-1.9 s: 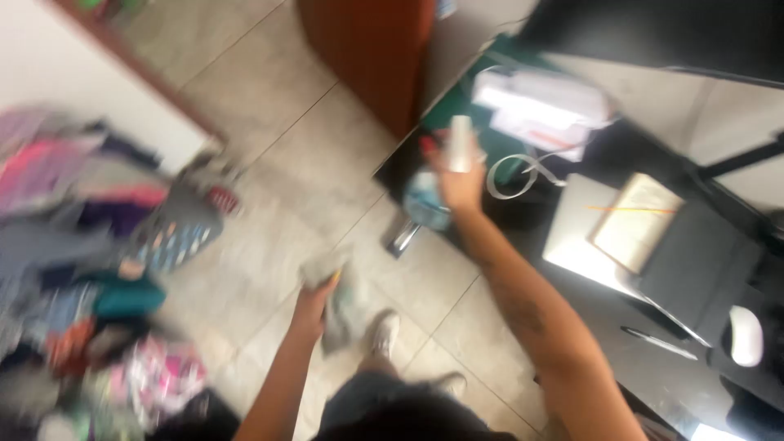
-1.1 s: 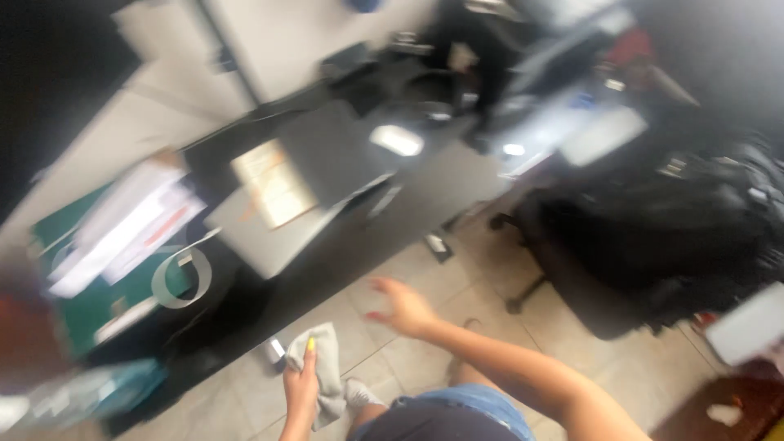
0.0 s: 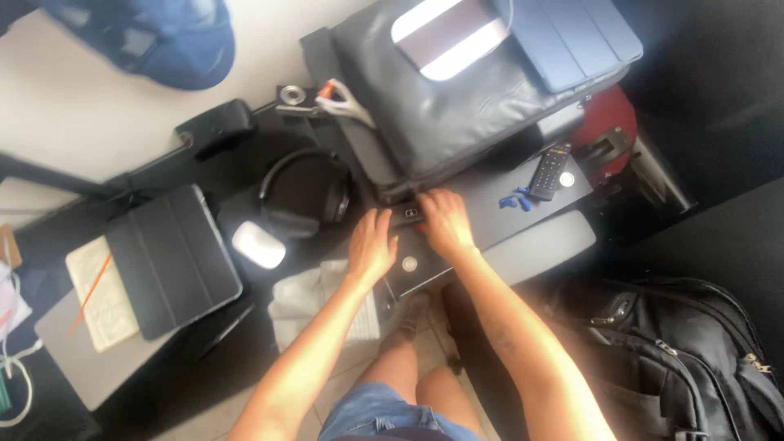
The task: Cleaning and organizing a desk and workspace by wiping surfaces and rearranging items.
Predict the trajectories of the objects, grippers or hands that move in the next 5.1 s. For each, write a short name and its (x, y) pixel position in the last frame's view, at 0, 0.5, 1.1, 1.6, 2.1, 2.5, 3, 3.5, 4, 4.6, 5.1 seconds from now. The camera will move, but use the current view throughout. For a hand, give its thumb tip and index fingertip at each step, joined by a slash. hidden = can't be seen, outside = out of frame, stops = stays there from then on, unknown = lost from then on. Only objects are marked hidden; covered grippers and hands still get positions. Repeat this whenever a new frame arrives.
light grey cleaning cloth: (321, 306) (321, 306) (329, 298) (323, 302) (322, 305) (443, 237) (491, 206) (468, 228) (375, 251) (390, 251) (407, 257)
black remote control: (549, 172) (549, 172) (553, 156) (532, 187) (424, 213) (433, 206) (433, 206) (433, 206) (433, 206) (453, 219) (466, 225)
small blue clips: (517, 200) (517, 200) (517, 200) (517, 200) (517, 200) (520, 191) (554, 247) (572, 247) (515, 185) (515, 194) (515, 194)
small black box with white logo: (409, 213) (467, 177) stops
left hand: (397, 240)/(388, 211) (452, 218)/(451, 187) (365, 304)/(341, 262) (348, 309)/(342, 281) (346, 311)/(341, 283) (461, 249)/(455, 217) (544, 199)/(543, 192) (516, 233)/(523, 222) (407, 224)/(406, 209) (417, 218)/(408, 202) (442, 251)/(440, 231)
right hand: (421, 223)/(423, 191) (482, 180)/(478, 161) (538, 155)/(579, 146) (514, 204)/(537, 192) (428, 235)/(445, 204) (517, 189)/(534, 169) (576, 239)/(582, 238) (586, 240)/(594, 240) (510, 193)/(526, 175) (464, 232)/(476, 214) (484, 240)/(485, 232)

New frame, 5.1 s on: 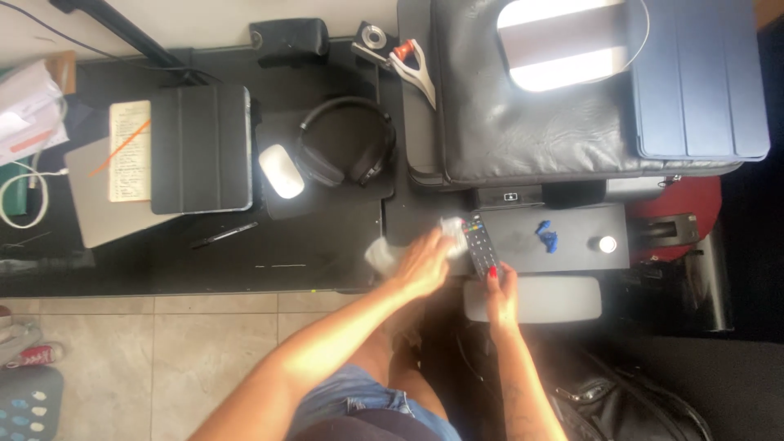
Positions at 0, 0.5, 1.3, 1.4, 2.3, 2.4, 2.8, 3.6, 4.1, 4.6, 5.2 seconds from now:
light grey cleaning cloth: (410, 249) (311, 253) (315, 264) stops
black remote control: (481, 246) (424, 236) (431, 240) stops
black headphones: (345, 142) (345, 142) (345, 142) (345, 142) (345, 142) (345, 142) (345, 146) (274, 129) outside outside outside
compact camera with silver lens: (374, 42) (374, 42) (374, 42) (374, 42) (374, 42) (374, 42) (374, 42) (374, 42) (374, 42) (374, 42) (355, 49)
tablet with blue cover: (698, 77) (698, 77) (698, 77) (698, 77) (684, 51) (686, 42) (685, 58) stops
left hand: (444, 262)/(451, 242) (341, 265)/(342, 250) (535, 105)/outside (526, 94)/outside (511, 67)/outside (499, 66)/outside (279, 142)/(270, 128) (216, 177)/(149, 131) outside outside (184, 35)/outside
right hand: (490, 270)/(496, 262) (428, 258)/(445, 256) (616, 15)/(614, 33) (598, 0)/(593, 26) (616, 83)/(712, 22) (621, 79)/(720, 19) (382, 186)/(390, 168) (265, 180)/(293, 141) outside outside (339, 50)/(355, 7)

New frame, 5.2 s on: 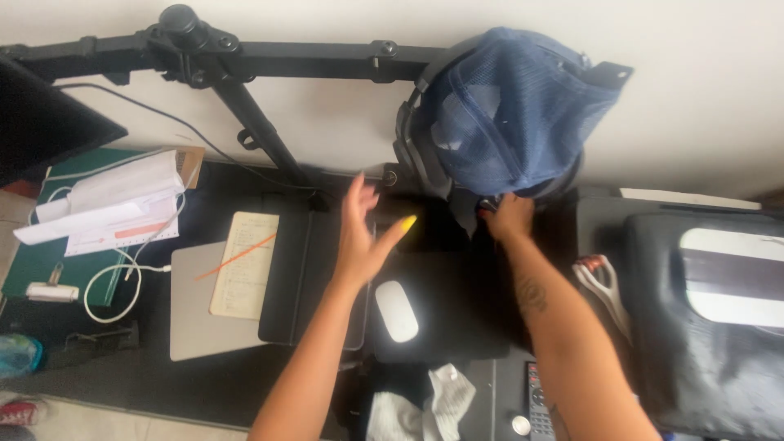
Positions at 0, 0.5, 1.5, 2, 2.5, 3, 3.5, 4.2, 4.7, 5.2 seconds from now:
compact camera with silver lens: (490, 205) (460, 230) outside outside (741, 368) hidden hidden hidden hidden hidden
black camera case: (410, 181) (403, 187) (750, 277) outside hidden hidden hidden hidden hidden hidden
white computer mouse: (396, 311) (396, 311) (396, 311) (396, 311) (396, 311) (396, 311) (396, 311) (396, 311) (398, 355) (361, 397)
black mouse pad: (441, 306) (441, 306) (441, 306) (441, 306) (441, 306) (441, 306) (441, 306) (447, 301) (458, 358) (415, 393)
tablet with black cover: (312, 279) (312, 279) (312, 279) (312, 279) (312, 279) (331, 277) (304, 285) (258, 292) stops
left hand: (408, 224)/(358, 175) (416, 191)/(412, 174) outside outside (530, 383)/(540, 358) (272, 319)/(253, 307) (248, 329)/(230, 314) (301, 358)/(290, 340) (407, 357)/(376, 323) (349, 391)/(348, 377)
right hand: (485, 210)/(509, 179) (443, 246)/(465, 218) outside outside outside (346, 324)/(370, 302) (433, 316)/(456, 299) (489, 332)/(493, 318) (505, 404)/(509, 379) (447, 431)/(438, 399)

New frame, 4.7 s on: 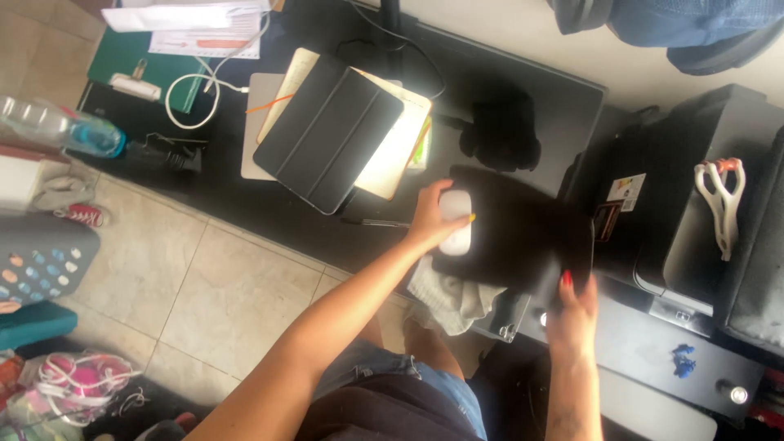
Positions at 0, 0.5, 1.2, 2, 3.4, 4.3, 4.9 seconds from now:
light grey cleaning cloth: (456, 294) (456, 294) (482, 261) (510, 171) (425, 280) (453, 261) (453, 261)
white computer mouse: (454, 222) (410, 248) (294, 149) (293, 147) (293, 147) (290, 146) (335, 120)
black mouse pad: (517, 235) (471, 250) (357, 135) (357, 135) (357, 135) (356, 137) (530, 107)
black and silver pen: (377, 223) (377, 223) (377, 223) (377, 223) (333, 245) (363, 225) (363, 225)
left hand: (470, 218)/(448, 180) (409, 231)/(408, 222) (292, 136)/(260, 111) (315, 183)/(301, 155) (323, 263)/(325, 242) (291, 161)/(258, 126) (338, 127)/(325, 89)
right hand: (562, 276)/(572, 258) (510, 274)/(508, 246) (467, 249)/(496, 236) (507, 174)/(503, 148) (437, 286)/(425, 278) (402, 157)/(440, 143) (565, 142)/(577, 145)

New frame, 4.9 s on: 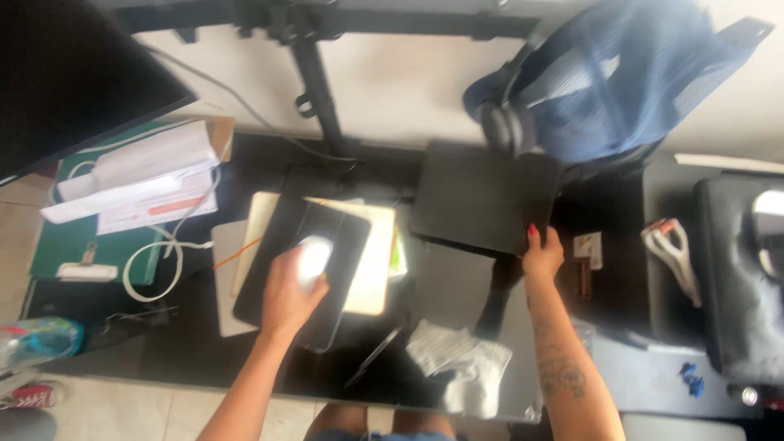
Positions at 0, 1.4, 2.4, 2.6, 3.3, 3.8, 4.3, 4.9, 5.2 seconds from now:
light grey cleaning cloth: (461, 365) (461, 365) (461, 365) (461, 365) (461, 365) (422, 405) (461, 400) (476, 404) (476, 404)
white computer mouse: (311, 261) (516, 179) (509, 199) stops
black mouse pad: (485, 198) (501, 207) (472, 197) stops
tablet with black cover: (303, 272) (303, 272) (311, 262) (315, 268) (360, 289) (481, 302) (493, 304) stops
left hand: (321, 279)/(300, 248) (504, 187)/(522, 170) (273, 267)/(241, 255) (276, 260)/(244, 253) (311, 270)/(311, 258) (451, 281)/(434, 275) (464, 286)/(445, 297) (269, 273)/(239, 269) (263, 265)/(236, 264)
right hand: (527, 225)/(537, 223) (530, 216)/(548, 214) (350, 292)/(364, 264) (335, 278)/(360, 264) (415, 288)/(419, 279) (435, 434)/(432, 405) (470, 416)/(459, 391) (374, 320)/(392, 300) (362, 287)/(385, 276)

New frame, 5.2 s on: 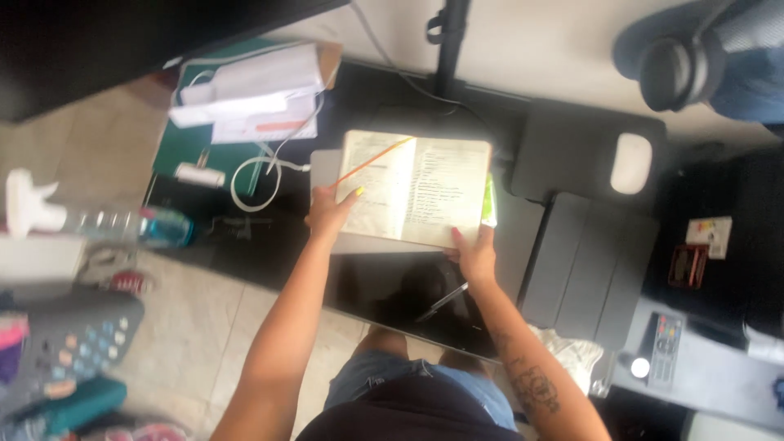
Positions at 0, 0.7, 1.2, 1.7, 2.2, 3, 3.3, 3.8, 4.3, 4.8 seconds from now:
black and silver pen: (443, 300) (443, 300) (443, 300) (443, 300) (443, 300) (443, 300) (443, 300) (454, 284) hidden hidden
open notebook with orange ribbon: (413, 189) (583, 267) (581, 271) (585, 273) (578, 272) stops
silver laptop: (374, 208) (374, 208) (374, 208) (374, 208) (377, 207) (378, 200) (445, 194) (492, 184) (505, 198) (545, 222)
green tissue packet: (489, 200) (489, 200) (489, 200) (489, 200) (489, 200) (489, 200) (489, 200) (489, 200) (582, 288) (707, 406)
white charging cable: (257, 183) (257, 183) (257, 183) (257, 183) (257, 183) (257, 183) (285, 130) (285, 164) (306, 159) (396, 128)
left hand: (361, 192)/(334, 188) (508, 247)/(504, 237) (511, 263)/(512, 261) (506, 271)/(504, 254) (326, 230)/(300, 225) (300, 205)/(312, 226) (340, 166)/(345, 194) (445, 298)/(436, 293) (470, 209)/(455, 192) (686, 402)/(696, 392)
right hand: (458, 229)/(479, 224) (645, 335)/(644, 326) (640, 324)/(653, 326) (641, 329)/(661, 325) (442, 253)/(468, 238) (443, 235)/(448, 231) (502, 254)/(501, 239) (584, 233)/(576, 221) (584, 234)/(571, 216) (552, 265)/(540, 249)

